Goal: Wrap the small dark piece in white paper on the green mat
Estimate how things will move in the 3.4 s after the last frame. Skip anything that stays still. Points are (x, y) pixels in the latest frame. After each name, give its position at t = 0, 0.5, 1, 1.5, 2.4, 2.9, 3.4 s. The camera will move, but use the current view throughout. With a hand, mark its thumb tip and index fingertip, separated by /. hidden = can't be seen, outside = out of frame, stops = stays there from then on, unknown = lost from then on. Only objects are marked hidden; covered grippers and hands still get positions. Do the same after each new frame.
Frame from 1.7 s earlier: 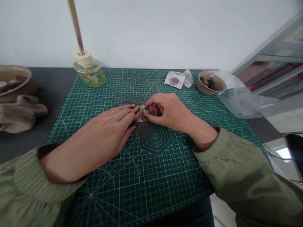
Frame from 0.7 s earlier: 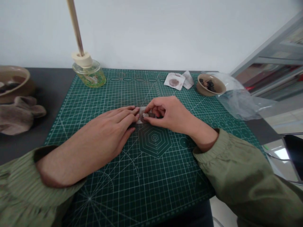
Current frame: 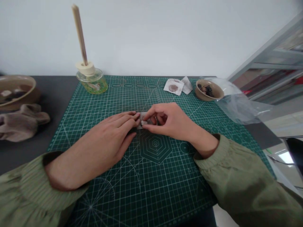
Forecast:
left hand: (138, 133)/(143, 121) (144, 127)/(142, 119) (143, 129)/(140, 124) unknown
right hand: (141, 125)/(144, 121) (143, 136)/(145, 118) (144, 132)/(145, 117) (66, 131)/(58, 123) unknown

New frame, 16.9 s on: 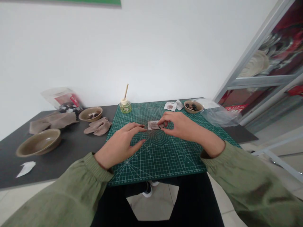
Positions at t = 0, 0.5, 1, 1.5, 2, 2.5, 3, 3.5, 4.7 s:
small dark stone piece: (161, 125) (155, 125) (155, 125) (155, 125) (154, 126) (155, 123) (153, 126) (150, 120) (150, 120)
left hand: (145, 139)/(147, 133) (150, 131)/(153, 127) (149, 131)/(153, 127) (148, 130)/(152, 127) (146, 129)/(152, 128) (143, 131)/(151, 128) (145, 130)/(151, 129) (152, 122)/(149, 120) (150, 123)/(149, 119)
right hand: (163, 128)/(159, 127) (155, 126)/(155, 125) (155, 125)/(156, 125) (154, 126)/(155, 125) (154, 126)/(154, 125) (154, 125)/(155, 124) (151, 127)/(153, 125) (149, 124)/(150, 120) (150, 126)/(151, 119)

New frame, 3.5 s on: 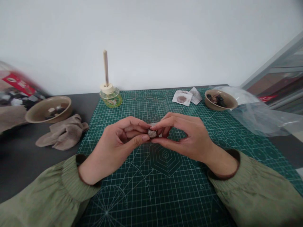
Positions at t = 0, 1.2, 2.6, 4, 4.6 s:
small dark stone piece: (152, 133) (152, 134) (156, 140) (155, 142) (156, 143)
left hand: (156, 137)/(150, 131) (152, 139)/(150, 132) (154, 148)/(154, 138) stops
right hand: (149, 142)/(152, 133) (152, 144)/(155, 133) (155, 137)/(159, 141) (152, 158)/(160, 144) (153, 144)/(160, 144)

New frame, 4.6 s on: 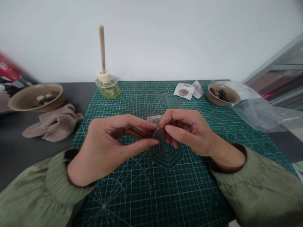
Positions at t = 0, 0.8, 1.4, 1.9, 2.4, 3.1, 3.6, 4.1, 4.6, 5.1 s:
small dark stone piece: (159, 134) (158, 134) (158, 134) (158, 134) (154, 127) (159, 124) (158, 124) (158, 124) (156, 126) (159, 123)
left hand: (157, 141)/(156, 131) (156, 142)/(157, 131) (154, 142)/(159, 130) (156, 142)/(158, 131) (155, 134)/(152, 125) (147, 133)/(151, 122) (147, 134)/(153, 124) (149, 135)/(156, 126) (148, 136)/(153, 124) (149, 136)/(153, 124)
right hand: (156, 135)/(163, 136) (157, 144)/(163, 138) (158, 142)/(162, 137) (160, 141)/(163, 139) (154, 141)/(155, 125) (159, 125)/(158, 122) stops

